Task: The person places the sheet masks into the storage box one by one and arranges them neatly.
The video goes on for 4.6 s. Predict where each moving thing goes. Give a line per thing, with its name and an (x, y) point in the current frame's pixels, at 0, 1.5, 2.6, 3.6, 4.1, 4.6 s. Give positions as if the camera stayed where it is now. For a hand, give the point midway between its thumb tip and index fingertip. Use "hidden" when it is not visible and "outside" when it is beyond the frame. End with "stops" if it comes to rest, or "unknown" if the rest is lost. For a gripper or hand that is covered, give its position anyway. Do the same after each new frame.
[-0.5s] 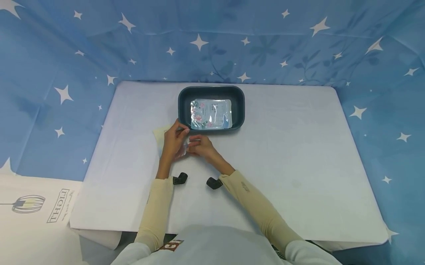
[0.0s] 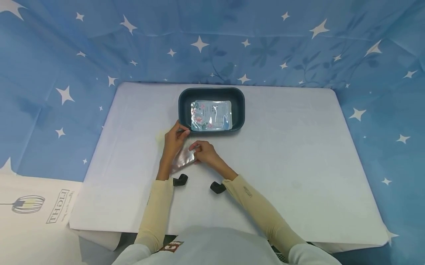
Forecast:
pale yellow sheet mask packet: (178, 152) (210, 154) (215, 117) stops
right hand: (195, 153) (225, 147) (230, 109) (226, 105) (228, 110) (245, 116)

